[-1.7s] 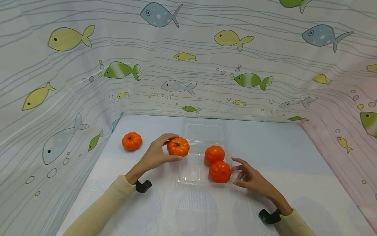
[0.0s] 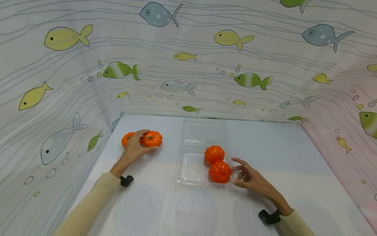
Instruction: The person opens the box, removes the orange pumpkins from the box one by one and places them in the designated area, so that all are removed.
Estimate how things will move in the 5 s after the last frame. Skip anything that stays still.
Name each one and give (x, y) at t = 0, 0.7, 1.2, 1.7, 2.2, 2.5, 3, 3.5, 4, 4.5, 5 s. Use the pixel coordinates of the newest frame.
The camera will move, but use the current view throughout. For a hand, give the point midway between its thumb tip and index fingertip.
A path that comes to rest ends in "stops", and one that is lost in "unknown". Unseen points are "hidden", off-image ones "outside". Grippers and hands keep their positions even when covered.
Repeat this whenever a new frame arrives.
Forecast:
left hand: (149, 140) (149, 140) (149, 139) (157, 137) (175, 142) (185, 148) (196, 159) (205, 168) (214, 170) (218, 167) (220, 168)

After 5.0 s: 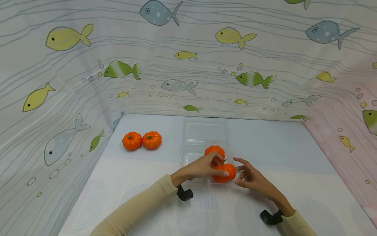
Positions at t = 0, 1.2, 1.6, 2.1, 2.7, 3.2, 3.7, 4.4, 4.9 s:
small orange pumpkin: (224, 172) (217, 164) (207, 158) (197, 157) (185, 155) (176, 154) (166, 154) (151, 155) (139, 156)
left hand: (222, 168) (217, 164) (207, 158) (196, 157) (185, 156) (175, 154) (165, 154) (149, 154) (137, 156)

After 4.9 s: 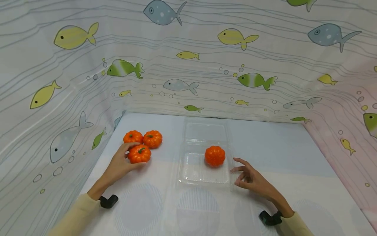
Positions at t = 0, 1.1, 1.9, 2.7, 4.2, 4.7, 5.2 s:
small orange pumpkin: (140, 155) (125, 157) stops
left hand: (138, 155) (122, 156) (123, 153) (141, 140) (206, 144) (212, 149) (213, 158)

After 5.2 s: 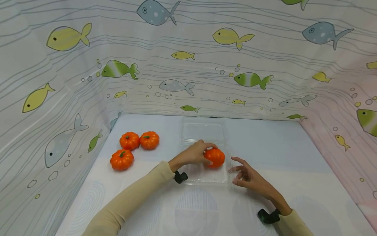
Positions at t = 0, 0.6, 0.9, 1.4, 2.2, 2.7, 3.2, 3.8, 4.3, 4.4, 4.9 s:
small orange pumpkin: (214, 158) (212, 163) (210, 165) (211, 166) (212, 161) (209, 156) (203, 157) (195, 155) (185, 154) (184, 154) (173, 155)
left hand: (211, 158) (215, 164) (212, 166) (211, 169) (212, 163) (210, 156) (204, 158) (194, 155) (185, 153) (183, 154) (171, 154)

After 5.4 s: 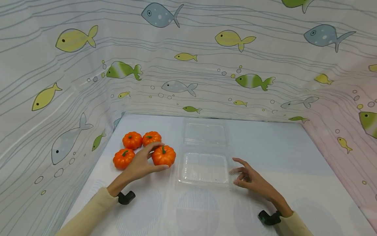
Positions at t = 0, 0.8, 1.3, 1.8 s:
small orange pumpkin: (164, 156) (152, 156) (148, 156) (147, 157)
left hand: (162, 156) (149, 157) (145, 157) (144, 157)

